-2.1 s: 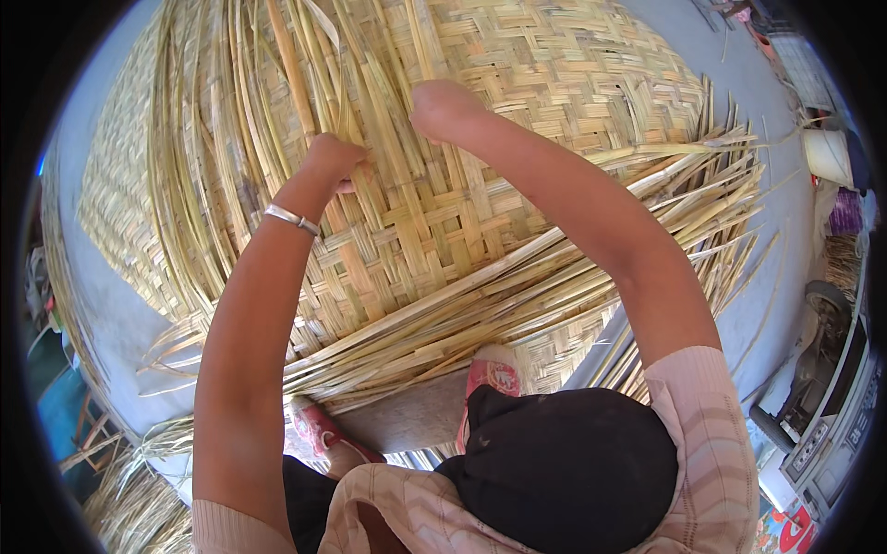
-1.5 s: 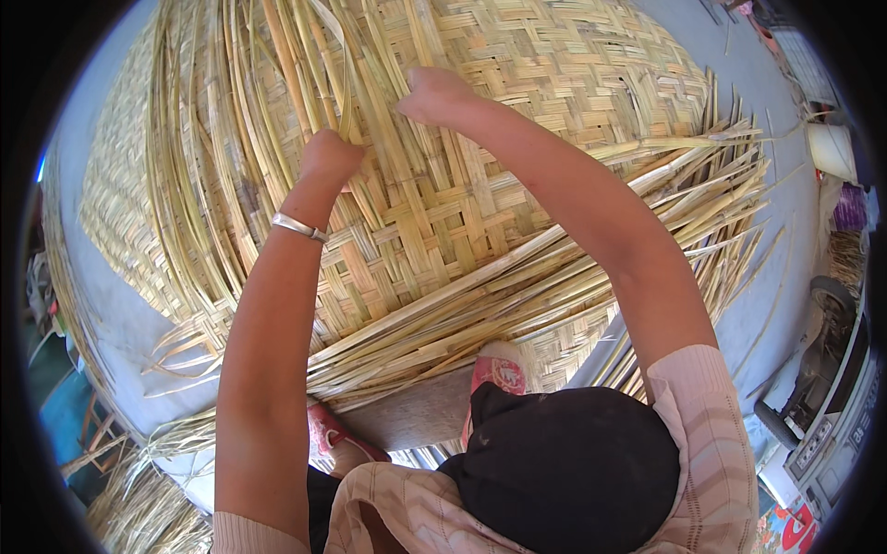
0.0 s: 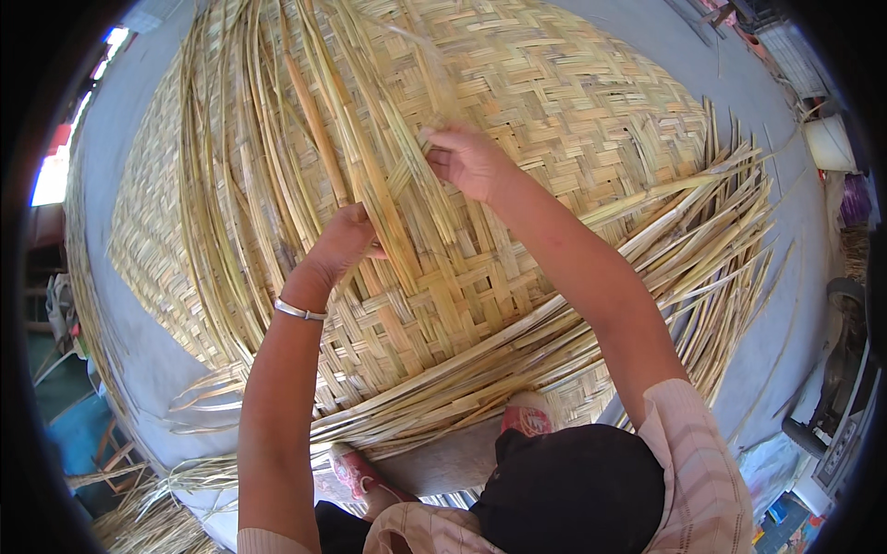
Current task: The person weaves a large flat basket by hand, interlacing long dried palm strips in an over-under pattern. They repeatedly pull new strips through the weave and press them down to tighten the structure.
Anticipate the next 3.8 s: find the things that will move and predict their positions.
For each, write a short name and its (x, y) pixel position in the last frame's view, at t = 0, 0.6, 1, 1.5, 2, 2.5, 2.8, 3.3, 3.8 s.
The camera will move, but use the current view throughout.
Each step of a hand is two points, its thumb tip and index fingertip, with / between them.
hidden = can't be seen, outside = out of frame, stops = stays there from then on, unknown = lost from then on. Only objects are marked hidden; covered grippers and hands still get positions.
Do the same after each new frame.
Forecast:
long pale palm strip: (427, 138) (557, 170) (556, 176) (525, 185) (505, 190) (490, 209) (496, 237) (488, 233) (486, 231)
left hand: (386, 218)/(396, 215) (378, 246)/(366, 255) (370, 251)/(364, 258) (375, 243)/(368, 254) (387, 242)/(375, 252) (386, 250)/(376, 253) (398, 272)/(384, 276) (446, 281)/(434, 247) (444, 283)/(436, 250)
right hand: (426, 129)/(421, 130) (574, 157)/(577, 160) (562, 170)/(562, 168) (533, 189)/(537, 200) (512, 183)/(526, 183) (492, 208)/(505, 205) (504, 238)/(515, 233) (499, 232)/(513, 223) (495, 238)/(509, 219)

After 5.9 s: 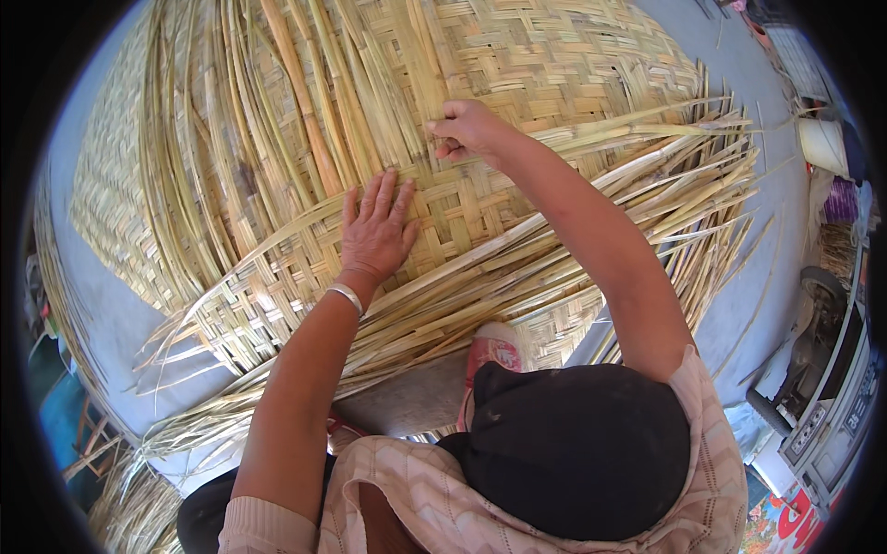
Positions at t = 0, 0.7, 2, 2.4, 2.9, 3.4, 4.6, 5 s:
long pale palm strip: (416, 172) (416, 172) (320, 212) (313, 185) (327, 171) (330, 170) (292, 227) (267, 237)
left hand: (413, 222)/(408, 180) (420, 218)/(423, 181) (202, 228)/(213, 220) (293, 111)/(275, 85) (309, 143)/(306, 145) (311, 169)/(305, 174) (242, 245)/(232, 228) (99, 304)/(101, 309)
right hand: (420, 127)/(425, 130) (412, 139)/(418, 131) (343, 213)/(349, 204) (341, 198)/(345, 195) (344, 193)/(353, 191) (342, 191)/(341, 177) (368, 219)/(354, 206) (381, 216)/(360, 199)

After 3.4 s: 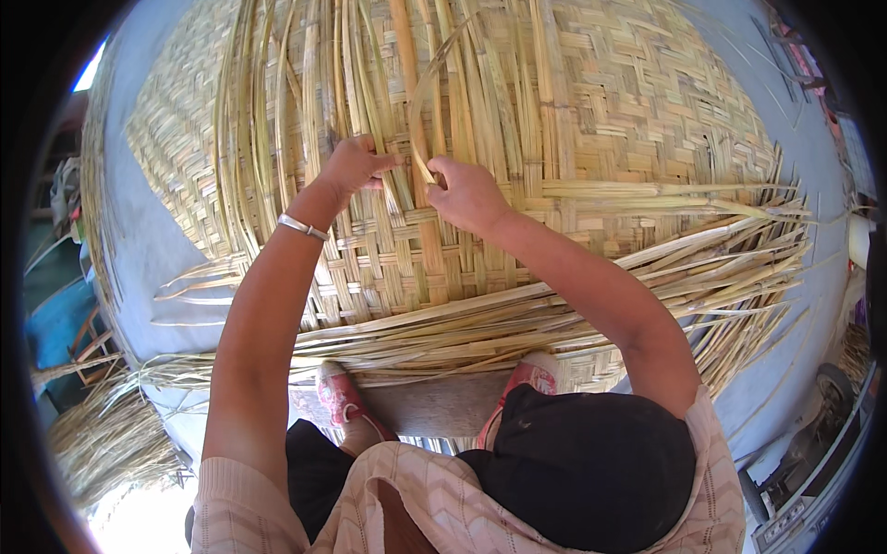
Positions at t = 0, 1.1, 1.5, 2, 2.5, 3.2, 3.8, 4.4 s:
long pale palm strip: (423, 163) (371, 209) (343, 213) (368, 200) (321, 190) (380, 160) stops
left hand: (403, 156)/(394, 160) (315, 213)/(308, 194) (141, 229)/(141, 235) (140, 323)/(141, 315) (128, 103)/(101, 101) (368, 144)/(353, 146) (372, 156)/(359, 155) (369, 152)/(362, 157)
right hand: (430, 188)/(432, 174) (447, 222)/(436, 205) (460, 222)/(443, 200) (397, 212)/(385, 191) (377, 192)/(397, 196) (378, 199)/(392, 208) stops

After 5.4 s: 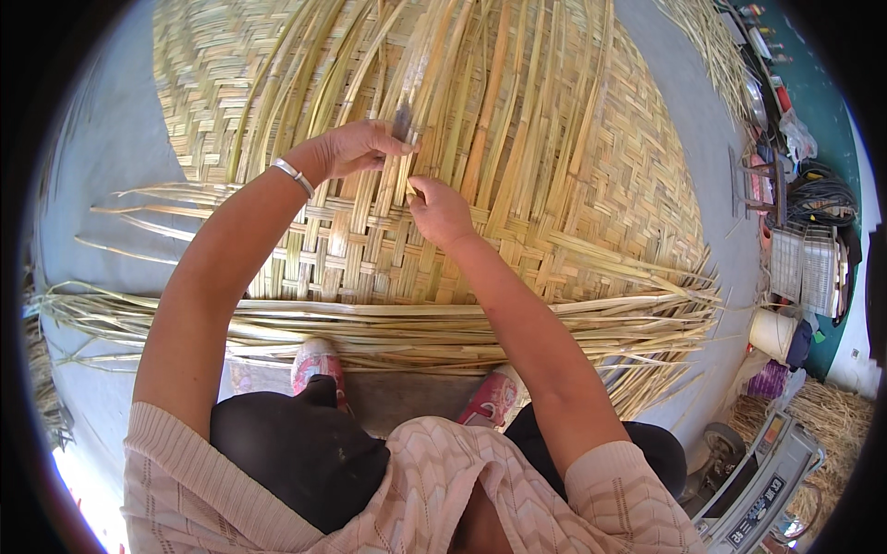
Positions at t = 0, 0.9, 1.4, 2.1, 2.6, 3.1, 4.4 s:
long pale palm strip: (413, 187) (358, 184) (310, 182) (384, 140) (378, 148) (379, 148) (347, 176)
left hand: (411, 146)/(417, 143) (295, 138)/(298, 127) (117, 165)/(113, 179) (339, 109)/(336, 94) (339, 164)/(327, 155) (332, 153)/(325, 145) (310, 155)/(319, 143)
right hand: (411, 197)/(414, 185) (413, 205)/(413, 192) (349, 196)/(353, 180) (368, 176)/(379, 188) (363, 178)/(375, 189) (363, 178)/(376, 189) (352, 184)/(356, 179)

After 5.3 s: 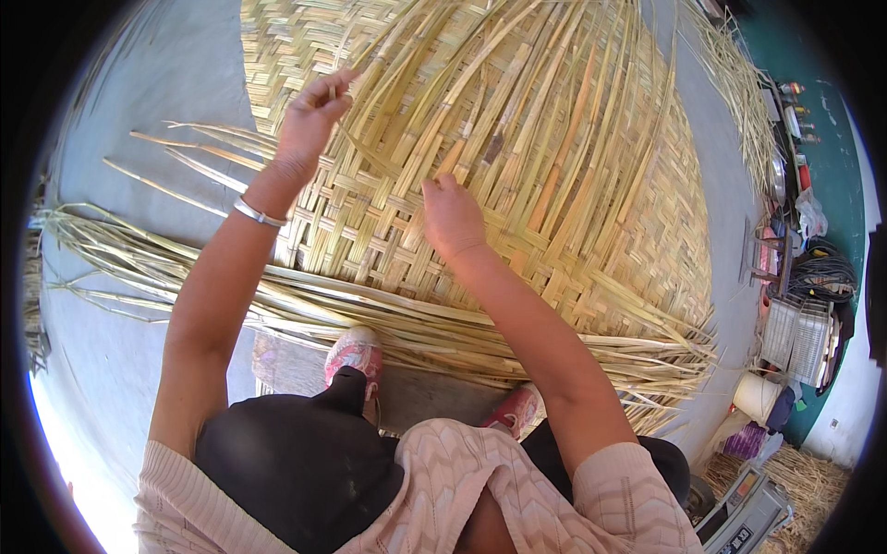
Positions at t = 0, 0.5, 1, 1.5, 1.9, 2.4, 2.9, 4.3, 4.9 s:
long pale palm strip: (381, 163) (333, 154) (361, 150) (413, 132) (414, 135) (411, 136) (386, 159) (320, 149) (327, 139)
left hand: (348, 95)/(353, 75) (172, 100)/(172, 104) outside (388, 116)/(379, 99) (392, 132)/(374, 123) (388, 127)/(377, 119) (382, 117)/(392, 119) (187, 91)/(184, 92) unknown
right hand: (434, 209)/(431, 191) (371, 177)/(372, 164) (373, 168)/(388, 169) (387, 163)/(396, 174) (389, 163)/(397, 176) (385, 160)/(397, 175) (376, 161)/(385, 150) (382, 194)/(372, 172) (325, 149)/(336, 153)

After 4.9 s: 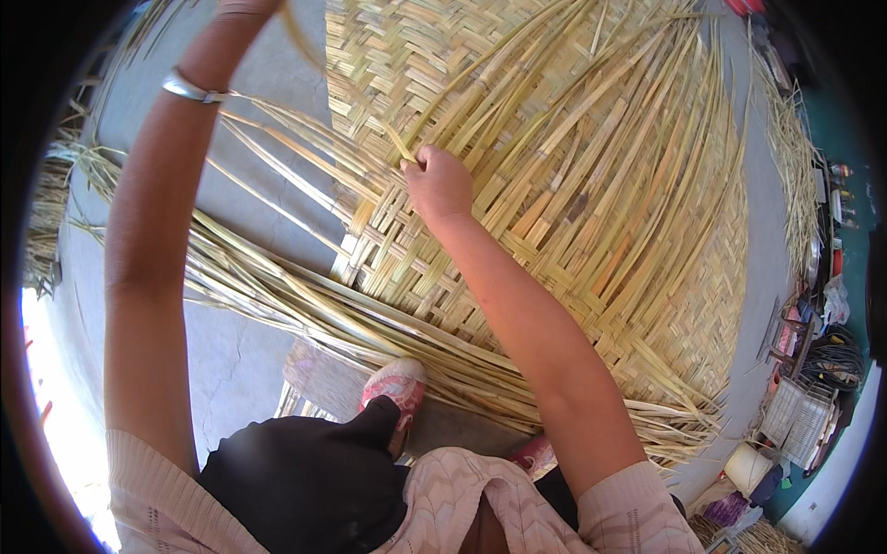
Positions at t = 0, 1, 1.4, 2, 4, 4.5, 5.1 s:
long pale palm strip: (402, 148) (439, 140) (412, 163) (385, 161) (541, 246) stops
right hand: (406, 166)/(416, 172) (424, 161)/(429, 169) (422, 173)/(420, 161) (422, 210)/(424, 183) (576, 428)/(587, 414) (617, 445)/(617, 446) (622, 422)/(612, 430)

